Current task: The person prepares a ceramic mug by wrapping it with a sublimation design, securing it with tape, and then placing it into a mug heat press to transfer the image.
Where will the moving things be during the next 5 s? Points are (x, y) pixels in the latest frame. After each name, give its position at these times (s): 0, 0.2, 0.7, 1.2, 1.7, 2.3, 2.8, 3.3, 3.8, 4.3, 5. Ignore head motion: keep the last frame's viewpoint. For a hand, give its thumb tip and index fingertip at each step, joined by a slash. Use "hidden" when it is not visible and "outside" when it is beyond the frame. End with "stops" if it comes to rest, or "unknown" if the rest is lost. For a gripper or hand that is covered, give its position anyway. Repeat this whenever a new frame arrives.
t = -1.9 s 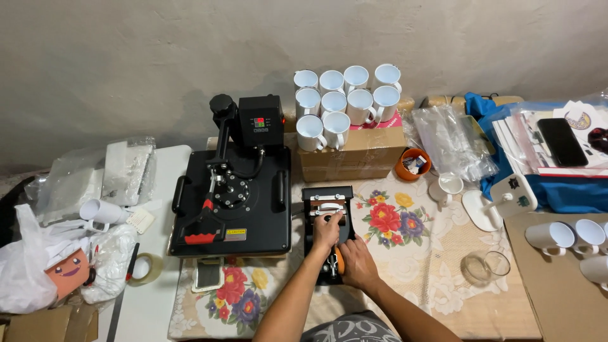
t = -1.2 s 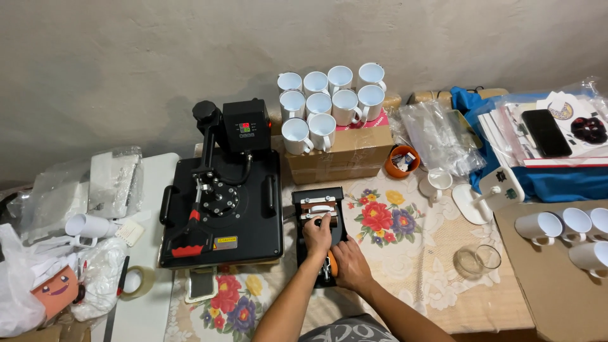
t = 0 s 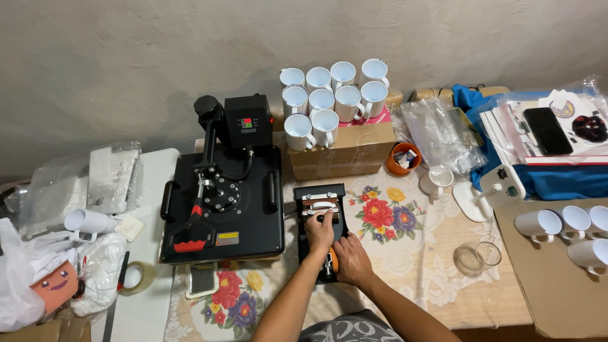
clear drinking glass: (477, 257) (477, 257) (477, 257) (477, 257) (477, 257) (477, 257) (467, 247) (407, 203) (399, 182) (397, 177) (390, 182)
orange cloth: (333, 260) (333, 261) (333, 261) (334, 261) (335, 260) (350, 260) (350, 260) (350, 260) (350, 260) (350, 260) (331, 262)
right hand: (340, 265)/(337, 252) (340, 267)/(335, 249) (337, 269)/(334, 249) (335, 267)/(333, 249) (337, 269)/(335, 249) (462, 244)/(497, 224) (454, 253)/(482, 238) (399, 208)/(420, 190) (392, 187)/(410, 170) (388, 190)/(416, 167) (332, 259)/(330, 251)

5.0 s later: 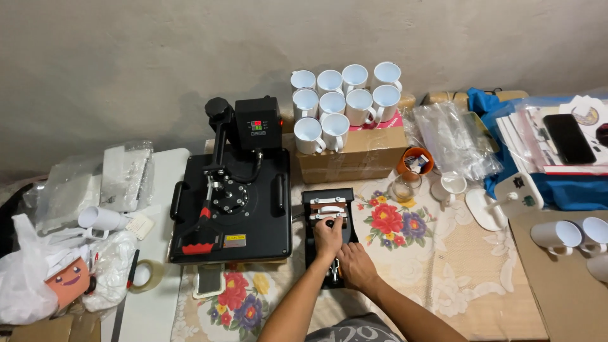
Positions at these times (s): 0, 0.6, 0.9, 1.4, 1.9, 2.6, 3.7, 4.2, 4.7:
left hand: (340, 215)/(337, 231) (339, 215)/(334, 231) (342, 217)/(336, 231) (329, 203)/(331, 233) (331, 212)/(334, 233) stops

